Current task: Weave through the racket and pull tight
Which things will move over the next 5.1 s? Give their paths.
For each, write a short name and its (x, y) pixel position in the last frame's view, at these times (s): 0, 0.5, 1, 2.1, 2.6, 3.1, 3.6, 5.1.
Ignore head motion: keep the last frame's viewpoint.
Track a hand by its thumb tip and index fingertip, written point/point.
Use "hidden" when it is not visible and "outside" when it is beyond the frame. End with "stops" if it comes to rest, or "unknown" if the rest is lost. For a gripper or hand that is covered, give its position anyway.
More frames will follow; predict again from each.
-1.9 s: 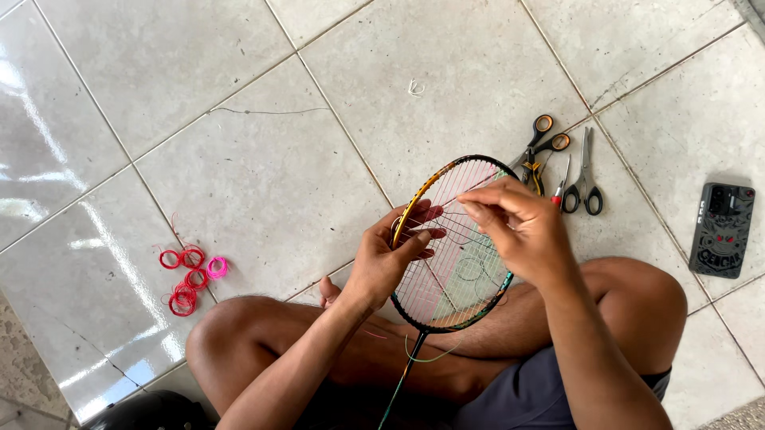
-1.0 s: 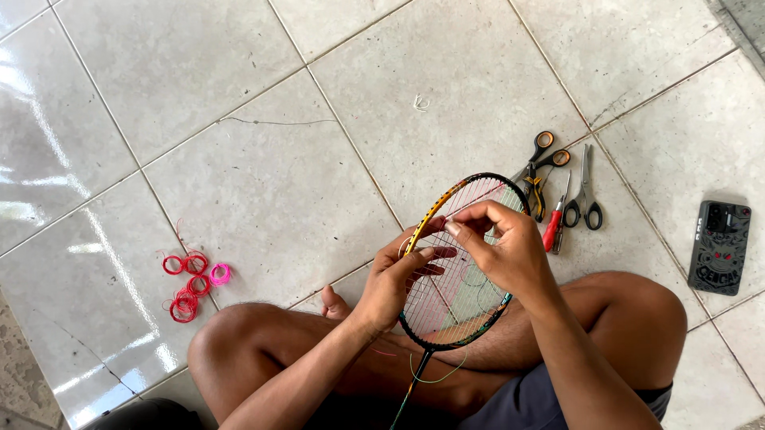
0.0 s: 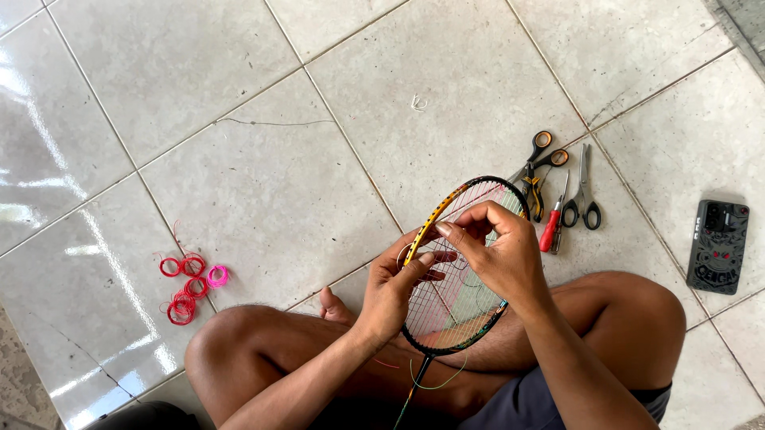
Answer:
badminton racket: (463, 269) (460, 271) (408, 270) (385, 264) (384, 269) (382, 268) (393, 267) (430, 279)
thin black racket string: (460, 260) (448, 255) (422, 262) (384, 242) (386, 242) (385, 244) (380, 238) (440, 251)
left hand: (433, 257)/(435, 225) (430, 262)/(416, 213) (392, 182)/(406, 176) (359, 171)/(353, 185) (363, 177)/(354, 189) (348, 172)/(340, 189) (356, 194)/(364, 181) (397, 214)/(399, 208)
right hand: (440, 225)/(455, 226) (445, 226)/(443, 207) (454, 257)/(448, 260) (461, 245)/(459, 245) (451, 252)/(447, 233) (444, 242)/(440, 223) (446, 240)/(450, 205) (463, 229)/(461, 189)

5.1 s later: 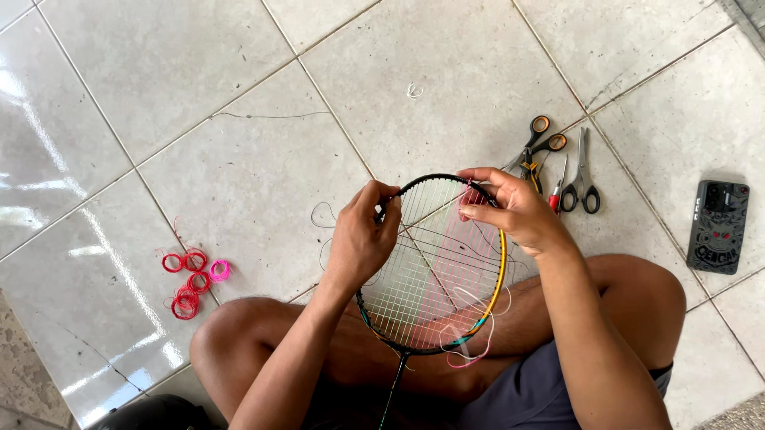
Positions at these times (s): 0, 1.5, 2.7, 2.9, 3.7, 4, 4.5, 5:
badminton racket: (430, 266) (441, 282) (452, 293) (451, 293) (468, 252) (467, 250) (470, 253) (474, 255)
thin black racket string: (440, 239) (350, 234) (349, 237) (350, 236) (439, 241) (440, 244) (443, 250) (446, 253)
left hand: (396, 203)/(398, 197) (434, 222)/(438, 210) (431, 232)/(434, 230) (427, 241)/(441, 226) (431, 232)/(428, 202) (429, 234)/(429, 200) (438, 237)/(440, 199) (442, 243)/(444, 202)
right hand: (463, 216)/(460, 177) (447, 223)/(437, 193) (440, 232)/(426, 204) (445, 232)/(428, 205) (460, 203)/(460, 201) (461, 194)/(458, 189) (453, 202)/(454, 202) (456, 203)/(455, 202)

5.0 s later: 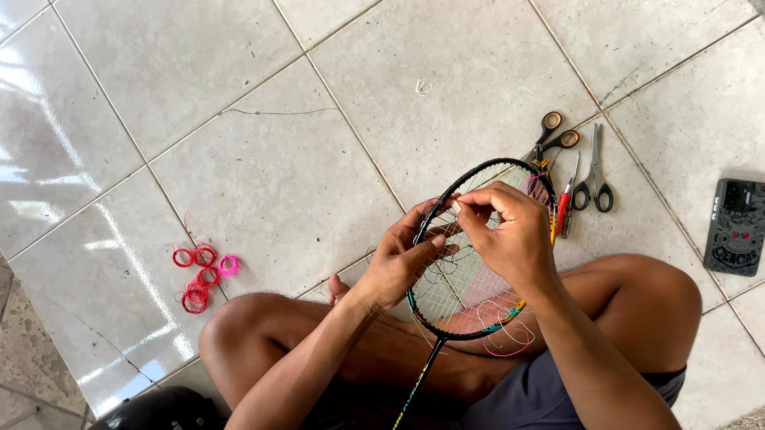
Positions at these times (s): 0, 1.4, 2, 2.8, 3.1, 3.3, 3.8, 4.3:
badminton racket: (478, 253) (380, 248) (359, 247) (363, 250) (367, 250) (344, 246) (361, 251) (342, 254)
thin black racket string: (449, 251) (450, 239) (436, 231) (445, 215) (439, 222) (452, 191) (438, 223) (475, 223)
left hand: (445, 240)/(448, 199) (369, 159)/(357, 163) (334, 154)/(323, 166) (340, 158)/(327, 167) (348, 157)/(333, 163) (319, 156)/(306, 163) (343, 157)/(329, 165) (317, 163)/(304, 169)
right hand: (460, 200)/(459, 199) (462, 213)/(466, 218) (514, 181)/(510, 147) (509, 189)/(497, 150) (460, 213)/(446, 210) (561, 148)/(554, 146) (450, 220)/(434, 214) (524, 166)/(516, 163)

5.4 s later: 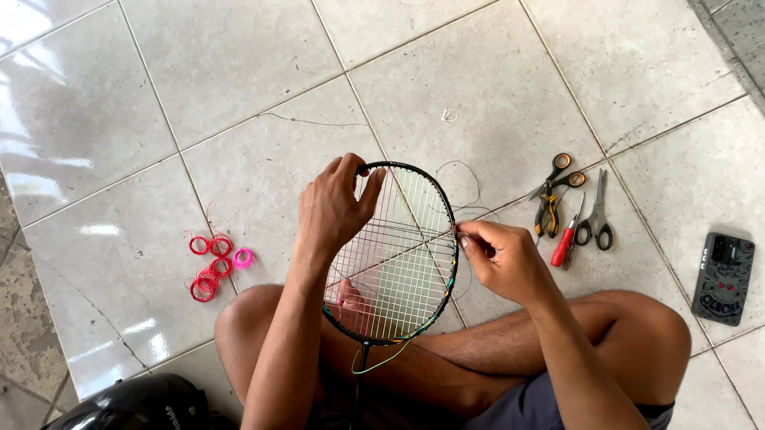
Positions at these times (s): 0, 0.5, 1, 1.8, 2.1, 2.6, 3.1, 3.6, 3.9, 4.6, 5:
badminton racket: (386, 257) (370, 256) (383, 257) (380, 257) (377, 258) (391, 262) (374, 255) (386, 260) (387, 262) (395, 268) (412, 270)
thin black racket string: (461, 215) (475, 226) (477, 232) (488, 240) (510, 245) (475, 234) (499, 239) (488, 238) (482, 241) (489, 245) (498, 244)
left hand: (382, 170)/(364, 175) (357, 169)/(338, 179) (378, 172)/(359, 178) (372, 170)/(354, 180) (367, 169)/(348, 180) (389, 173)/(371, 180) (360, 166)/(343, 177) (383, 174)/(365, 179) (384, 177)/(364, 181) (397, 191)/(374, 202) (419, 208)/(395, 199)
right hand: (467, 239)/(454, 226) (554, 188)/(547, 172) (509, 217)/(498, 211) (518, 209)/(512, 206) (540, 193)/(535, 176) (478, 243)/(464, 232) (574, 180)/(572, 174) (509, 236)/(483, 254) (487, 239)/(514, 252) (593, 202)/(574, 210) (561, 203)/(551, 198)

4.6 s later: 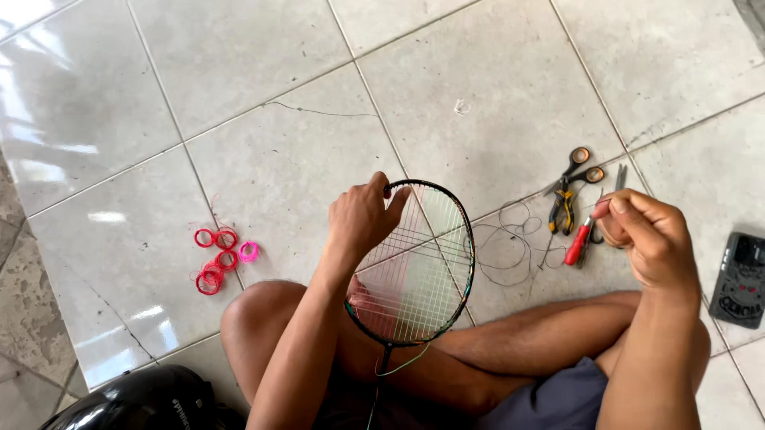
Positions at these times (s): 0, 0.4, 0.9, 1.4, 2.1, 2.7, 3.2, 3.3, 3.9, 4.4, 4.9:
badminton racket: (408, 265) (423, 267) (475, 252) (475, 252) (475, 252) (475, 252) (475, 252) (475, 252) (475, 252) (462, 251) (456, 230)
thin black racket string: (507, 244) (517, 243) (524, 249) (529, 260) (534, 250) (549, 232) (553, 232) (549, 232) (595, 290) (564, 272) (558, 270)
left hand: (411, 187)/(386, 197) (433, 204)/(408, 194) (495, 260)/(511, 263) (503, 245)/(515, 212) (500, 263)/(507, 232) (513, 274)/(522, 252) (519, 296)/(530, 266) (517, 272)/(520, 247) (539, 380)/(574, 373) (449, 198)/(435, 205) (405, 168)/(412, 181)
right hand: (619, 201)/(598, 209) (587, 203)/(575, 197) (566, 202)/(560, 194) (527, 228)/(516, 228) (526, 238)/(516, 236) (546, 227)/(538, 223) (571, 208)/(567, 200) (532, 244)/(525, 237) (675, 162)/(675, 160) (596, 191)/(598, 184) (563, 216)/(557, 217)

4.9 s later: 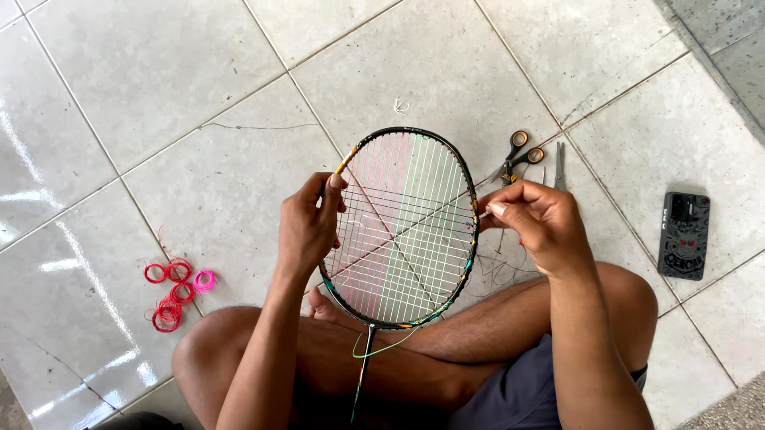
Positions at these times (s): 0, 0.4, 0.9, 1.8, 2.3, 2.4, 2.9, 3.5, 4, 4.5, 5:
badminton racket: (397, 232) (403, 234) (409, 242) (397, 265) (404, 274) (409, 277) (415, 282) (424, 287) (431, 294) (436, 299) (438, 290)
thin black racket string: (495, 258) (500, 257) (502, 260) (449, 251) (455, 258) (467, 261) (472, 266) (470, 269) (469, 274) (473, 276) (473, 266)
left hand: (332, 178)/(345, 189) (341, 179)/(350, 191) (348, 185)/(355, 193) (382, 219)/(353, 232) (398, 255)/(370, 231) (399, 257)/(371, 231) (412, 260)/(386, 235) (419, 266)/(396, 242) (426, 273)/(404, 250) (430, 262)/(414, 229) (411, 236)/(406, 220)
right hand: (491, 204)/(487, 206) (490, 206)/(488, 206) (484, 218)/(476, 198) (443, 236)/(442, 203) (446, 228)/(442, 194) (449, 225)/(442, 190) (445, 225)/(440, 186) (441, 222)/(434, 187) (437, 229)/(426, 200) (428, 241)/(416, 216) (422, 217)/(415, 212)

